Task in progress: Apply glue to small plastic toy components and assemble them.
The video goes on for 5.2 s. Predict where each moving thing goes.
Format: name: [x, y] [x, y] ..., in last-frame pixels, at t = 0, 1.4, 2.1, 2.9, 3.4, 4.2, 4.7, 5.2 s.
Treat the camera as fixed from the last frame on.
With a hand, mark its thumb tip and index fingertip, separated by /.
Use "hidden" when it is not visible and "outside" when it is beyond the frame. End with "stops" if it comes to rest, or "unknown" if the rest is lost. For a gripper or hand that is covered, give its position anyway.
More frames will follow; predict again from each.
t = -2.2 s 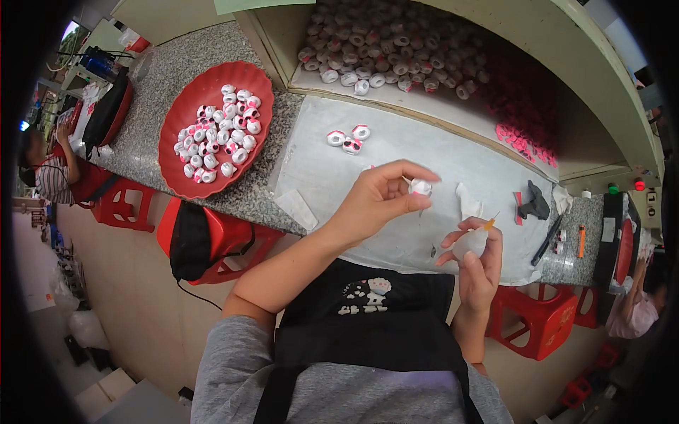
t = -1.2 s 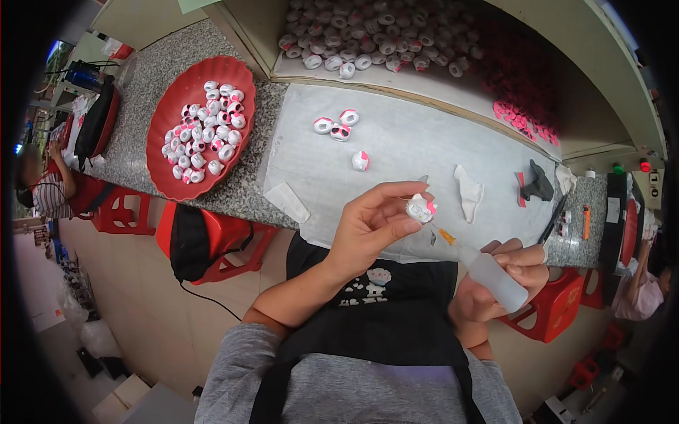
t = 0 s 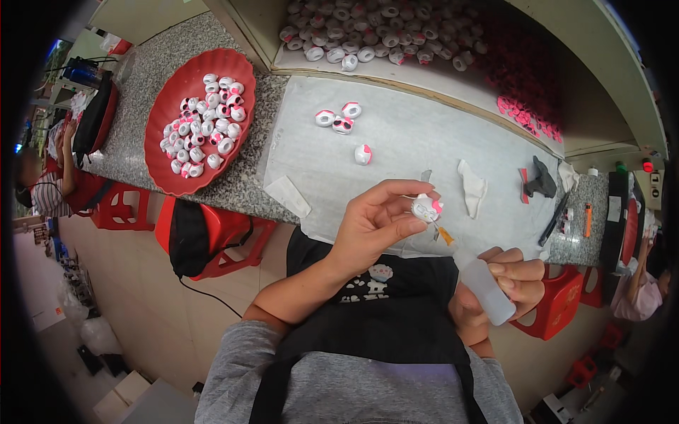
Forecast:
translucent glue bottle with orange needle tip: [486, 290] [482, 284] [483, 280] [512, 123] [479, 214] [454, 229] [456, 227] [454, 220]
white toy cat head with pink bow: [426, 208] [427, 212] [421, 208] [369, 178] [407, 196] [420, 214] [420, 223] [420, 210]
tiny pink toy sunglasses: hidden hidden hidden hidden [428, 217] [419, 224] [422, 232] hidden
left hand: [422, 227]/[425, 186] [424, 233]/[430, 195] [418, 226]/[425, 197] [373, 197]/[365, 157] [402, 214]/[404, 181] [410, 229]/[417, 199] [411, 237]/[416, 217] [408, 224]/[417, 197]
right hand: [442, 298]/[502, 285] [441, 292]/[498, 282] [443, 289]/[500, 272] [502, 123]/[507, 114] [438, 218]/[444, 208] [419, 231]/[434, 200] [419, 237]/[428, 214] [419, 222]/[423, 195]

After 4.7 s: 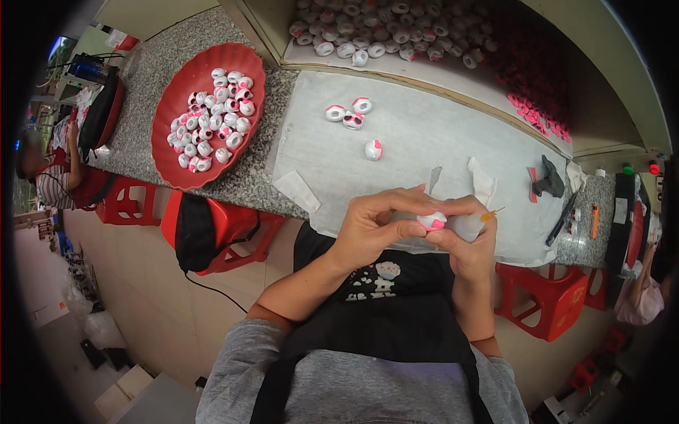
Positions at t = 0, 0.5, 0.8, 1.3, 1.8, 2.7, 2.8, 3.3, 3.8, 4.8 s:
translucent glue bottle with orange needle tip: [467, 225] [465, 218] [465, 219] [461, 216] [460, 220] [446, 221] [437, 219] [493, 238] [502, 242] [491, 278]
white toy cat head with pink bow: [432, 220] [431, 207] [430, 206] [426, 206] [425, 210] [412, 218] [404, 214] [369, 103] [362, 112] [348, 132]
tiny pink toy sunglasses: [433, 229] hidden hidden hidden hidden hidden hidden hidden hidden [348, 134]
left hand: [422, 234]/[427, 214] [419, 221]/[429, 194] [418, 219]/[427, 192] [414, 218]/[425, 193] [415, 222]/[423, 199] [405, 227]/[410, 209] [397, 224]/[404, 206] [384, 120]/[400, 101] [463, 71]/[478, 70] [419, 220]/[418, 185]
right hand: [430, 235]/[440, 211] [430, 220]/[435, 192] [430, 220]/[435, 192] [428, 218]/[431, 189] [426, 226]/[428, 196] [414, 228]/[415, 206] [407, 225]/[408, 199] [468, 237]/[473, 208] [502, 245]/[510, 216] [450, 292]/[505, 269]

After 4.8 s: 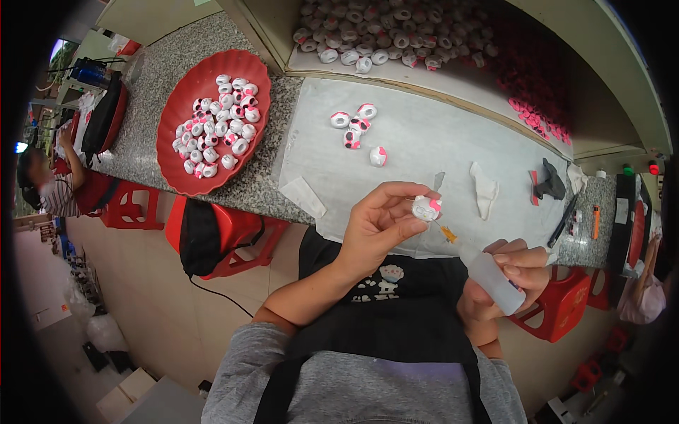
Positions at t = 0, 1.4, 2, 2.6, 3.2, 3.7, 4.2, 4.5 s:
translucent glue bottle with orange needle tip: [492, 280] [489, 285] [485, 284] [522, 225] [513, 79] [493, 215] [486, 227] [483, 223]
white toy cat head with pink bow: [426, 208] [433, 215] [434, 219] [381, 176] [400, 187] [417, 197] [431, 210] [435, 213]
tiny pink toy sunglasses: hidden hidden hidden hidden hidden [453, 208] [442, 226] [438, 221]
left hand: [422, 225]/[422, 190] [428, 234]/[431, 199] [431, 238]/[436, 208] [388, 197]/[381, 162] unknown
right hand: [453, 294]/[506, 271] [451, 296]/[503, 279] [443, 295]/[498, 278] [510, 223]/[530, 212] [502, 83]/[509, 72] [460, 212]/[465, 203] [451, 228]/[459, 222] [450, 223]/[457, 219]

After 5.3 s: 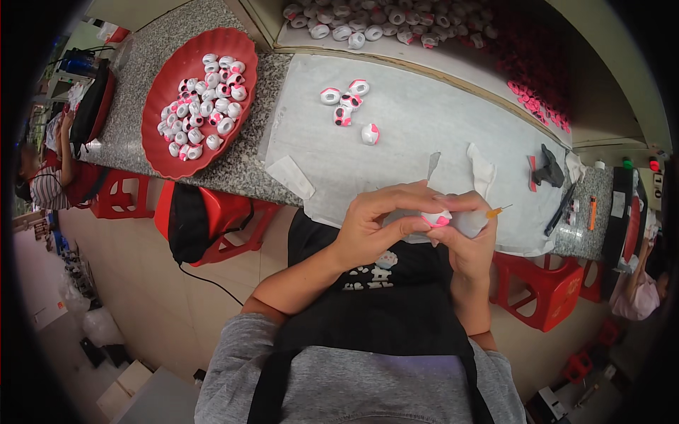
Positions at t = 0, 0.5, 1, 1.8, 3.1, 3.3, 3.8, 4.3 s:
translucent glue bottle with orange needle tip: [470, 222] [472, 220] [498, 198] [501, 194] [502, 212] [510, 221] [498, 207] [489, 268]
white toy cat head with pink bow: [436, 217] [439, 215] [424, 186] [428, 187] hidden hidden [323, 116] [323, 116]
white toy cat head with pink bow: hidden hidden hidden hidden hidden hidden [406, 157] [407, 189]
tiny pink toy sunglasses: [437, 225] [440, 222] [429, 194] [430, 195] hidden hidden [320, 115] [320, 115]
crumpled white tissue: [482, 171] [482, 171] [482, 171] [467, 165] [466, 152] stops
left hand: [425, 228]/[433, 211] [426, 228]/[438, 205] [416, 199]/[423, 172] [420, 196]/[426, 171] [475, 47]/[486, 40] [479, 51]/[486, 46] [406, 175]/[413, 150] [402, 210]/[403, 170]
right hand: [430, 231]/[441, 204] [434, 228]/[441, 200] [468, 188]/[478, 163] [483, 182]/[501, 152] [478, 209]/[486, 181] [490, 216]/[498, 190] [497, 221]/[504, 178] [459, 285]/[509, 255]

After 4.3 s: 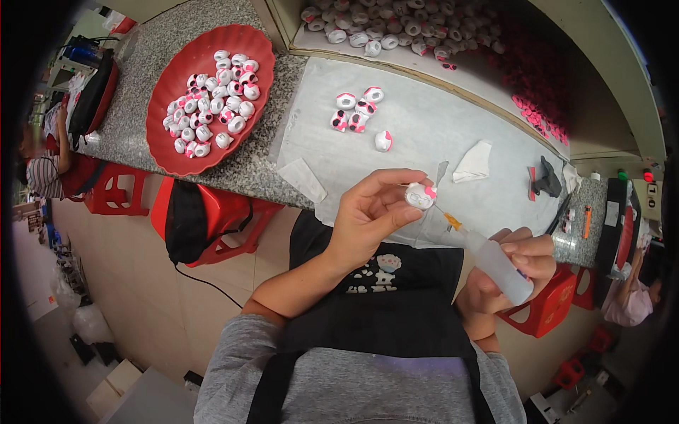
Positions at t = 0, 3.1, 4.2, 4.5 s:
translucent glue bottle with orange needle tip: [500, 269] [499, 170] [480, 226] [482, 225]
white toy cat head with pink bow: [421, 195] [420, 176] [444, 209] [450, 220]
tiny pink toy sunglasses: hidden [461, 159] [445, 218] [449, 227]
left hand: [417, 215]/[418, 177] [417, 194]/[416, 158] [437, 221]/[447, 197] [440, 228]/[450, 209]
right hand: [474, 285]/[517, 258] [468, 165]/[473, 160] [450, 229]/[469, 195] [445, 232]/[455, 209]

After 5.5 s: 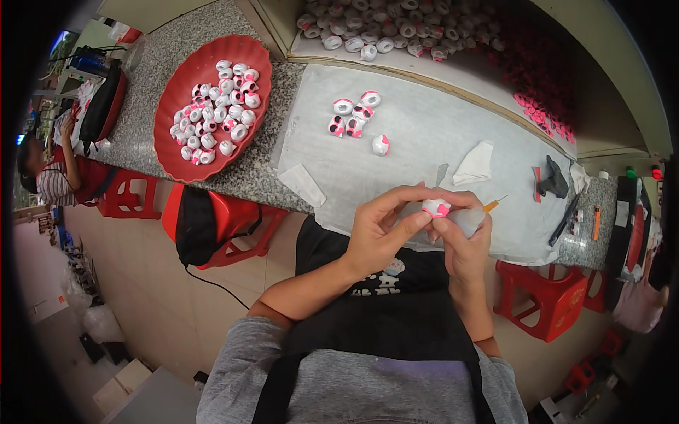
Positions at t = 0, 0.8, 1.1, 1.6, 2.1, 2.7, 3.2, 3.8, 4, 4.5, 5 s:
translucent glue bottle with orange needle tip: [467, 220] [500, 201] [451, 226] [479, 220] [440, 204] [507, 222] [504, 216] [493, 275] stops
white toy cat head with pink bow: [436, 207] [422, 190] [418, 186] [432, 203] [392, 180] [364, 142] stops
white toy cat head with pink bow: hidden hidden hidden hidden hidden hidden [432, 156] [428, 198] [430, 201] stops
tiny pink toy sunglasses: [437, 215] [426, 197] [429, 202] [436, 211] [402, 180] [363, 147] stops
crumpled white tissue: [474, 163] [461, 184] [420, 197] [488, 169] stops
left hand: [425, 219]/[434, 192] [414, 196]/[419, 177] [410, 202]/[413, 185] [425, 211]/[430, 188] [388, 191]/[392, 170] [465, 36]/[472, 33] [427, 168]/[433, 142] [423, 216]/[424, 179] [426, 218]/[427, 181] [426, 220]/[428, 183] [428, 221]/[431, 185]
right hand: [435, 219]/[438, 193] [469, 189]/[474, 177] [425, 212]/[431, 200] [446, 218]/[457, 188] [416, 204]/[419, 176] [486, 217]/[498, 188] [501, 227]/[507, 196] [455, 287]/[506, 267] [450, 289]/[504, 269] [449, 290]/[498, 270] [449, 288]/[506, 273]

